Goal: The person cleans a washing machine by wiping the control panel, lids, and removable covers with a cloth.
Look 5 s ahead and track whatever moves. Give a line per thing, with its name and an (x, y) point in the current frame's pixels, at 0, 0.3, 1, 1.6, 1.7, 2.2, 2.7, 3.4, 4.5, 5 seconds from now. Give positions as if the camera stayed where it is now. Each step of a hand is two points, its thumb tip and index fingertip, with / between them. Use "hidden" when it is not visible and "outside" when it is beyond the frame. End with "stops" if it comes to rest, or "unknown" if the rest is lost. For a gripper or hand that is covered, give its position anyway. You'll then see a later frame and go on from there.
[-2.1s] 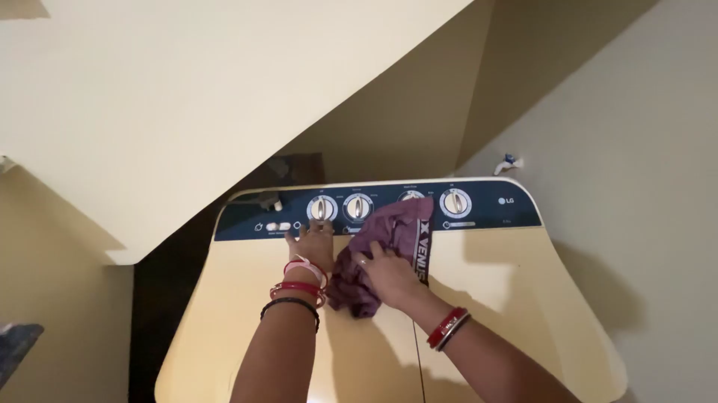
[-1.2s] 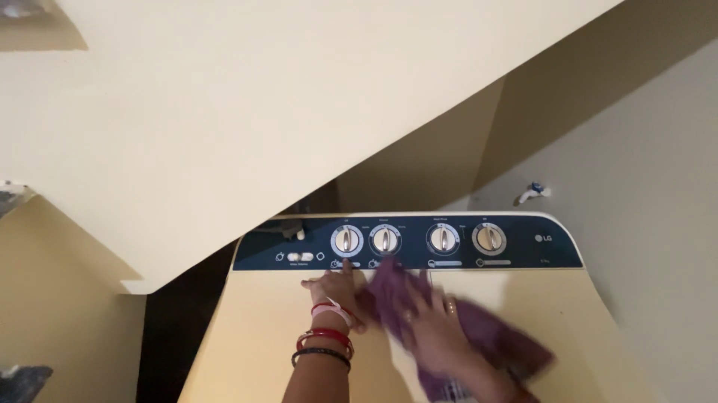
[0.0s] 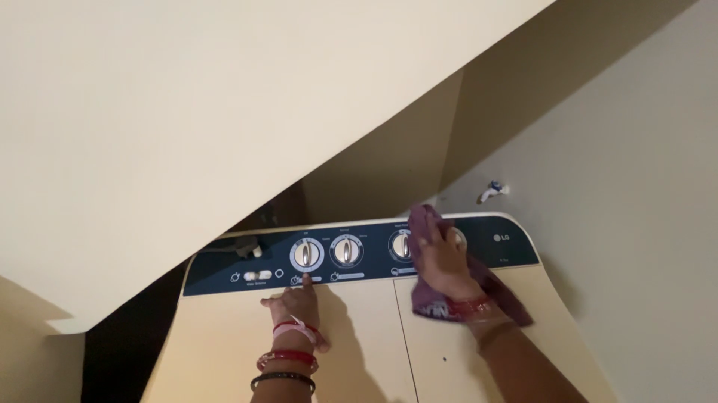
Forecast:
purple cloth with lettered waistband: (460, 278) (510, 310) (559, 322) outside outside outside (460, 279) (425, 260) (379, 311) (342, 249)
left hand: (324, 353)/(301, 274) (329, 347)/(306, 269) (334, 334)/(312, 262) (339, 318)/(317, 266) (341, 322)/(320, 267) (342, 331)/(323, 269) (349, 343)/(330, 274) (353, 339)/(329, 271) (348, 331)/(323, 270) (339, 333)/(299, 283)
right hand: (419, 259)/(422, 241) (482, 283)/(481, 272) (520, 286)/(526, 260) (474, 394)/(475, 367) (536, 370)/(544, 355) (406, 378)/(423, 338) (435, 251)/(440, 236) (385, 247)/(372, 231) (345, 283)/(331, 270) (304, 244)/(295, 222)

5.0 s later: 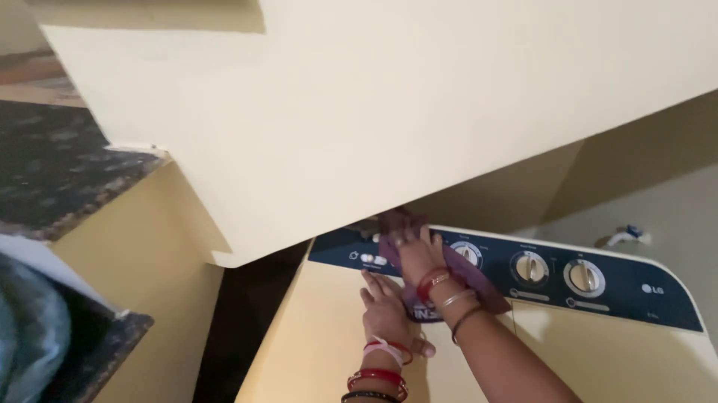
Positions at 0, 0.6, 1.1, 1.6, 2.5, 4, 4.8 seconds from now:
purple cloth with lettered waistband: (438, 274) (485, 318) (539, 374) (543, 389) (412, 295) (420, 271) (386, 269)
grey power plug with cord: (368, 229) (368, 229) (368, 229) (368, 229) (368, 229) (337, 264) outside
left hand: (424, 360)/(392, 295) (397, 332)/(375, 274) (350, 290)/(308, 283) (327, 306)/(314, 330) (331, 306)/(330, 250) (323, 281)/(324, 287) outside
right hand: (402, 259)/(397, 234) (444, 327)/(430, 298) (496, 376)/(490, 347) (488, 385)/(488, 355) (375, 290)/(379, 252) (429, 253)/(430, 232) (370, 282)/(370, 260)

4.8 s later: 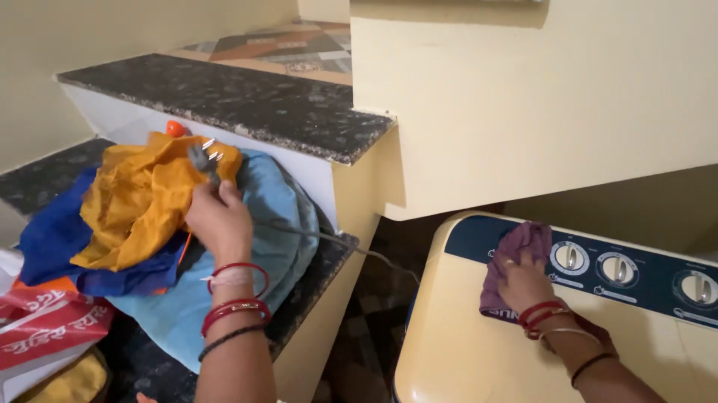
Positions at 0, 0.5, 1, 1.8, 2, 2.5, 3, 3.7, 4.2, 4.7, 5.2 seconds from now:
purple cloth with lettered waistband: (518, 274) (495, 277) (497, 333) (514, 301) (519, 318) (547, 320) (534, 355) (522, 312) outside (532, 361) outside
grey power plug with cord: (203, 159) (212, 187) (219, 210) (211, 234) stops
left hand: (226, 183)/(218, 188) (233, 219)/(225, 216) (251, 227)/(231, 219) (453, 325)/(447, 285) (473, 281)/(461, 242) (482, 284)/(473, 256) (462, 314)/(478, 241) (461, 284)/(456, 238) (447, 320)/(441, 266) (442, 305)/(443, 268) (446, 312)/(443, 271)
right hand: (501, 284)/(500, 263) (467, 258)/(470, 232) (449, 328)/(449, 319) (474, 269)/(477, 262) (485, 298)/(486, 289) (531, 298)/(543, 260) (502, 344)/(489, 313) (473, 308)/(473, 290) outside/(494, 402) (480, 333)/(473, 292) (687, 374)/(680, 340)

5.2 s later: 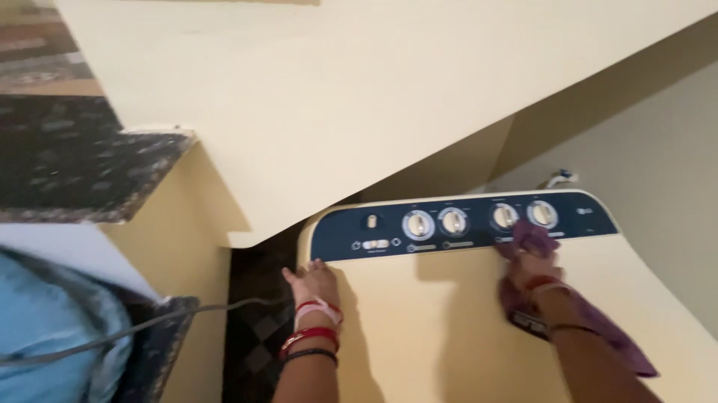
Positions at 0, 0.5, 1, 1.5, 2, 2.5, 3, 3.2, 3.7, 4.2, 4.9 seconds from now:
purple cloth with lettered waistband: (550, 293) (503, 302) (472, 273) (474, 282) (439, 264) (447, 277) (457, 277) (453, 274) (439, 259) (444, 253) (449, 255)
left hand: (332, 298)/(317, 259) (316, 296)/(311, 256) (321, 281)/(319, 253) (328, 284)/(320, 257) (330, 277)/(326, 251) (326, 278)/(321, 251) (331, 272)/(327, 249) (331, 271)/(328, 248) (336, 267)/(331, 246) (338, 269)/(331, 243) (343, 267)/(335, 245)
right hand: (511, 265)/(501, 242) (461, 277)/(437, 265) (430, 257)/(419, 221) (426, 266)/(417, 229) (394, 244)/(392, 214) (386, 267)/(372, 239) (372, 257)/(372, 247) (385, 228)/(384, 227) (368, 234)/(364, 235) (370, 228)/(369, 229) (377, 224)/(379, 225)

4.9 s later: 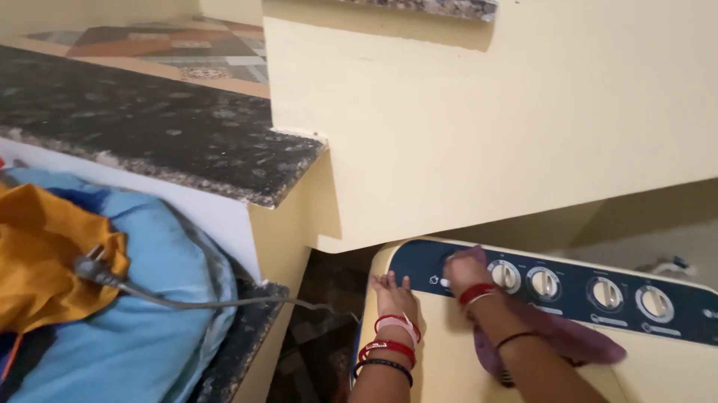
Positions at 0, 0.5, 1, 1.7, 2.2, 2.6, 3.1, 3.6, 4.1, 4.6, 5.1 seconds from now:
purple cloth with lettered waistband: (530, 327) (526, 327) (558, 371) outside (460, 347) (488, 394) outside outside (577, 366) (652, 401) outside
left hand: (409, 305)/(405, 278) (411, 311)/(404, 280) (400, 323)/(400, 289) (401, 340)/(399, 303) (394, 346)/(392, 309) (397, 395)/(361, 294) (460, 322)/(478, 287) (451, 331)/(469, 292) (452, 333)/(469, 291) (465, 337)/(483, 291) (490, 373)/(502, 285)
right hand: (452, 268)/(453, 270) (442, 277)/(437, 275) (478, 309)/(472, 287) (456, 337)/(445, 319) (398, 312)/(392, 282) (406, 395)/(390, 344) (553, 336)/(561, 309) (528, 400)/(513, 346) (519, 301)/(539, 271) (634, 330)/(636, 302) (663, 392)/(645, 358)

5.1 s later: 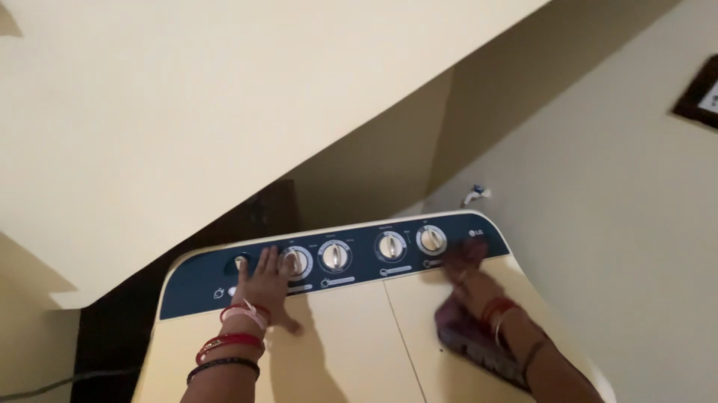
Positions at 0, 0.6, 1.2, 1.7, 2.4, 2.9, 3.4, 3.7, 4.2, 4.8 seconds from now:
purple cloth with lettered waistband: (477, 319) (486, 296) (501, 300) (450, 349) outside outside outside (282, 355) (196, 396) outside
left hand: (288, 343)/(292, 257) (441, 269)/(437, 238) (427, 266)/(428, 236) (405, 261)/(403, 235) (270, 394)/(233, 313) (225, 393)/(224, 339) outside/(227, 327) outside/(230, 331) (119, 401)/(108, 383) (289, 387)/(269, 350)
right hand: (459, 291)/(447, 269) (458, 255)/(452, 234) (479, 252)/(482, 224) (420, 306)/(410, 295) (513, 341)/(540, 323) outside (298, 381)/(338, 322) (262, 334)/(290, 286) (166, 394)/(161, 338) outside

